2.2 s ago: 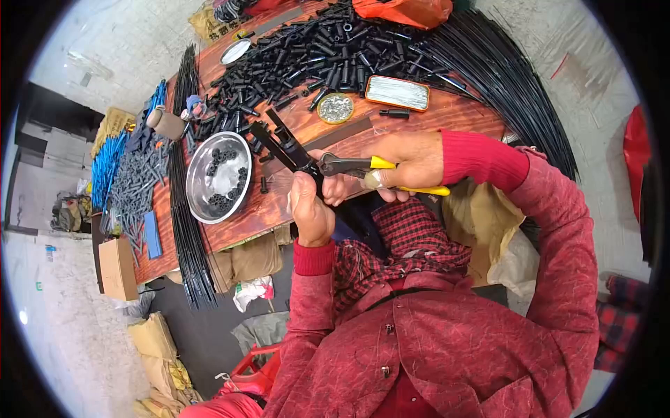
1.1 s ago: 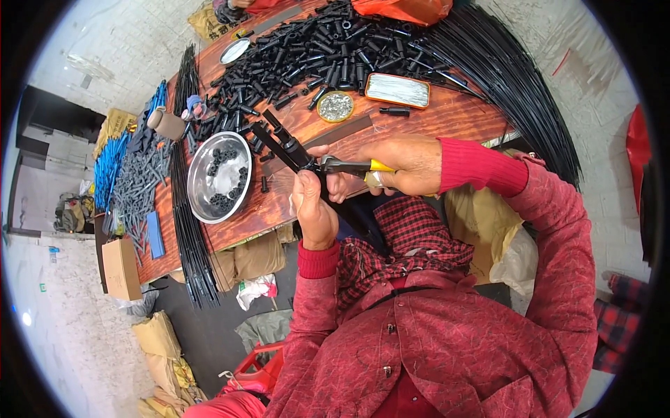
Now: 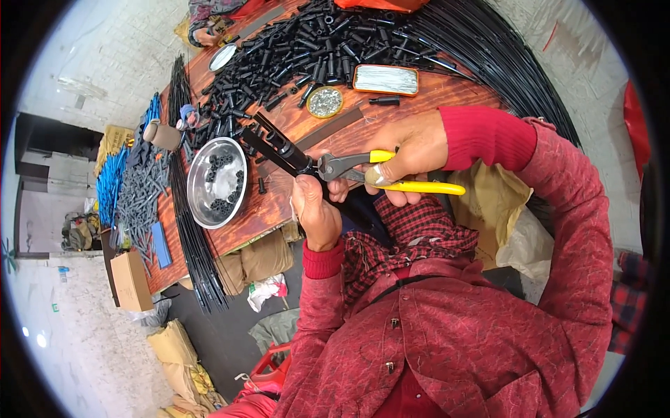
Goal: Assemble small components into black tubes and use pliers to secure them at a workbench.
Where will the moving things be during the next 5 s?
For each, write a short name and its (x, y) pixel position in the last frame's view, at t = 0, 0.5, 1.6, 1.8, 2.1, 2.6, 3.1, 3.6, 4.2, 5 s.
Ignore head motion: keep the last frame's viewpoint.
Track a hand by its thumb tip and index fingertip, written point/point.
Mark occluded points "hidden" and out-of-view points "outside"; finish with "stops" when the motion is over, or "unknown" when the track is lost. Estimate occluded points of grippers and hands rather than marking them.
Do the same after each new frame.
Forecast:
yellow-handled pliers: (377, 170) (379, 171) (366, 180) (355, 187) (347, 192) (351, 190) (355, 188) (356, 190) (356, 194) (353, 208)
bundle of black ribs with tube fitting: (318, 181) (322, 182) (319, 193) (310, 194) (299, 197) (300, 198) stops
left hand: (299, 175)/(322, 154) (307, 174)/(317, 153) (300, 185)/(306, 161) (286, 187)/(295, 164) (266, 195)/(290, 165) (262, 198)/(292, 159) (271, 197)/(294, 163) (274, 192)/(300, 169) (268, 190)/(300, 166) (273, 196)/(296, 164)
right hand: (370, 179)/(381, 189) (371, 184)/(385, 193) (360, 191)/(386, 208) (356, 198)/(359, 207) (344, 199)/(347, 210) (352, 196)/(350, 206) (354, 199)/(355, 209) (353, 200)/(357, 209) (350, 203)/(353, 214) (348, 218)/(346, 236)

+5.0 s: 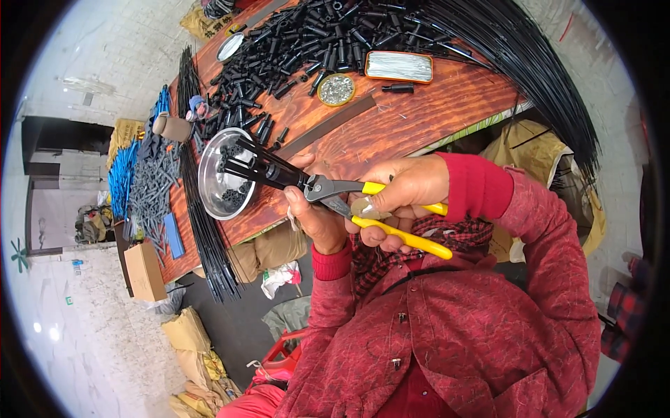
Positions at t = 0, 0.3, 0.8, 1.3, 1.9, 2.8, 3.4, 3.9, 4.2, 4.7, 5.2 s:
yellow-handled pliers: (364, 204) (367, 206) (365, 205) (370, 199) (384, 182) (387, 177) (384, 175) (356, 176) (358, 177) (355, 179) (349, 205)
bundle of black ribs with tube fitting: (314, 193) (315, 194) (315, 194) (318, 199) (320, 190) (326, 189) (325, 192) (311, 189) (312, 189) (311, 191) (302, 200)
left hand: (282, 190)/(306, 156) (286, 189)/(310, 157) (289, 190)/(313, 162) (288, 194)/(315, 164) (289, 185)/(317, 154) (303, 187)/(328, 159) (306, 188)/(326, 168) (274, 183)/(300, 158) (272, 184)/(303, 155) (270, 185)/(303, 154) (257, 200)/(283, 147)
right hand: (358, 215)/(356, 232) (365, 223)/(362, 228) (359, 215)/(355, 229) (359, 215)/(370, 223) (377, 192)/(383, 201) (380, 190)/(387, 196) (380, 187)/(397, 197) (345, 189)/(354, 195) (348, 190)/(357, 196) (346, 189)/(348, 197) (347, 211)/(347, 220)

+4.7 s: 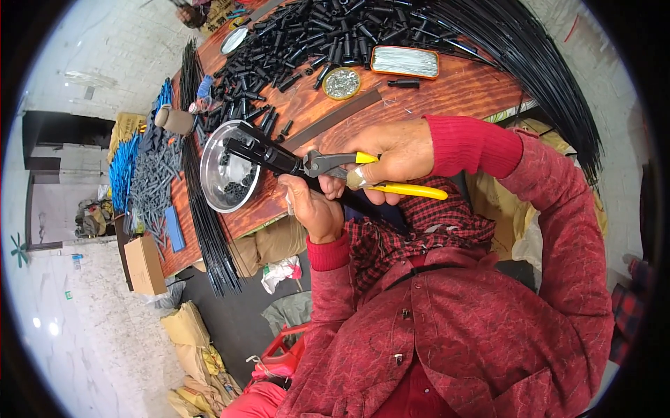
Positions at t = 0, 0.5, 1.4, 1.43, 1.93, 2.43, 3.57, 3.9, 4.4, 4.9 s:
yellow-handled pliers: (361, 171) (355, 198) (359, 174) (360, 173) (365, 163) (386, 135) stops
bundle of black ribs with tube fitting: (316, 183) (307, 193) (314, 178) (315, 177) (323, 174) (341, 160) (347, 155) stops
left hand: (275, 176)/(309, 146) (262, 191)/(288, 139) (274, 165)/(294, 131) (274, 164)/(294, 132) (291, 160)/(301, 130) (338, 138)/(332, 128) (336, 127)/(335, 125) (331, 126)/(337, 125) (343, 124)/(338, 117) (339, 123)/(337, 119)
right hand: (352, 182)/(354, 190) (352, 204)/(352, 213) (356, 182)/(340, 188) (356, 181)/(340, 186) (354, 171)/(348, 176) (377, 138)/(374, 145) (360, 149)/(357, 136) (362, 144)/(362, 135) (369, 142)/(368, 135) (367, 141)/(368, 138)

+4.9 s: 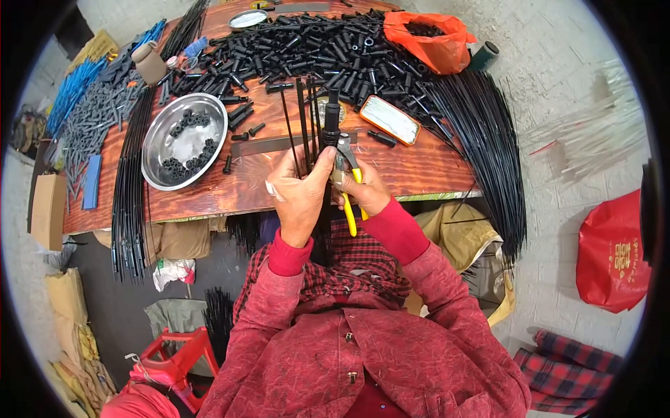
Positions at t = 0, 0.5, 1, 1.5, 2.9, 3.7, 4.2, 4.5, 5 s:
yellow-handled pliers: (351, 178) (349, 176) (351, 174) (328, 194) (360, 166) (378, 170) stops
bundle of black ribs with tube fitting: (320, 181) (322, 180) (328, 181) (286, 197) (208, 229) (319, 251) (399, 228) (370, 204) (352, 211)
left hand: (330, 150)/(328, 145) (337, 154)/(326, 147) (352, 175)/(326, 145) (274, 172)/(276, 138) (89, 232)/(125, 145) (137, 219)/(151, 215) (327, 225)/(340, 225) (331, 257)/(339, 253) (320, 260)/(336, 268)
right hand: (335, 176)/(335, 173) (334, 176)/(334, 174) (339, 176)/(334, 165) (308, 199)/(305, 174) (362, 177)/(365, 155) (406, 279)/(394, 221) (446, 237)/(420, 257) (381, 179)/(378, 204) (334, 186)/(333, 209)

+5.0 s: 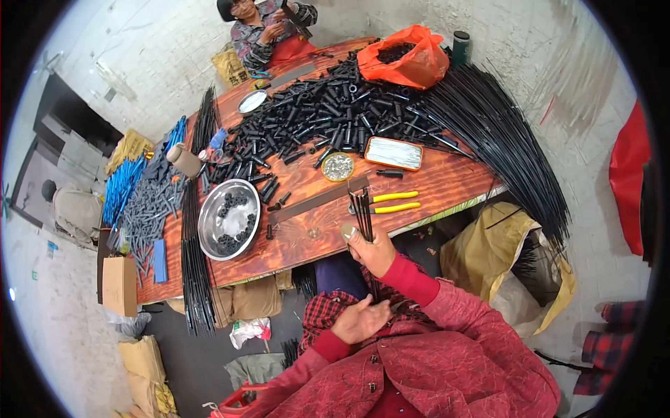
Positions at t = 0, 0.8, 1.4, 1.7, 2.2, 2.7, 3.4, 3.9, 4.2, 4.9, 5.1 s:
bundle of black ribs with tube fitting: (370, 246) (355, 247) (349, 250) (351, 241) (352, 239) (356, 240) (351, 255) (355, 262) stops
left hand: (368, 294)/(385, 298) (343, 209)/(336, 193) (324, 207)/(319, 177) (329, 209)/(321, 175) (342, 215)/(318, 175) (340, 225)/(331, 205) (333, 233)/(327, 221) (339, 240)/(332, 224) (335, 234)/(328, 223) (330, 236)/(317, 223) (329, 237)/(321, 225)
right hand: (347, 229)/(354, 248) (334, 241)/(334, 239) (325, 254)/(328, 241) (350, 241)/(352, 217) (350, 214)/(332, 204) (356, 218)/(349, 215) (348, 234)/(340, 219) (349, 246)/(341, 223) (346, 245)/(342, 225) (342, 245)/(335, 230) (343, 246)/(337, 232)

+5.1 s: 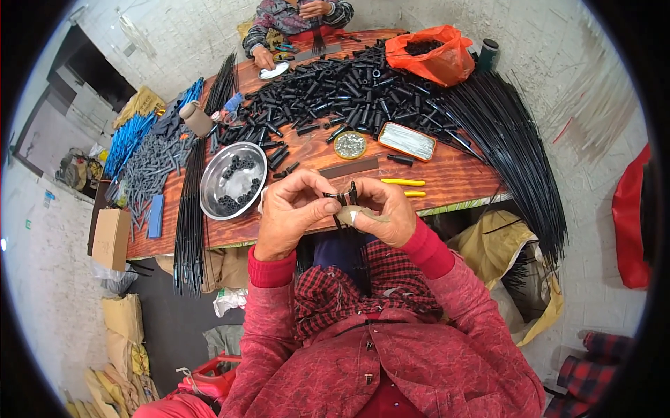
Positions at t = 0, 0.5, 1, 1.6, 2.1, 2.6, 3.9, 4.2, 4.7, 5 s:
bundle of black ribs with tube fitting: (353, 234) (354, 235) (331, 257) (355, 233) (365, 215) (372, 216) (367, 218) (365, 223) (369, 222) (372, 217)
short black plastic tube: hidden hidden hidden hidden hidden (312, 136) (310, 134) (306, 133) (304, 153) (304, 139)
left hand: (336, 205)/(329, 192) (350, 209)/(327, 161) (327, 242)/(308, 203) (313, 145)/(317, 139) (335, 135)/(330, 134) (305, 135)/(302, 132) (315, 139)/(309, 121) (311, 142)/(308, 124) (311, 161)/(307, 152) (312, 141)/(306, 133)
right hand: (348, 217)/(343, 203) (359, 216)/(349, 200) (334, 250)/(330, 229) (356, 214)/(355, 206) (372, 201)/(365, 194) (378, 199)/(371, 194) (378, 199)/(366, 187) (375, 205)/(365, 190) (379, 202)/(369, 190) (385, 198)/(373, 188)

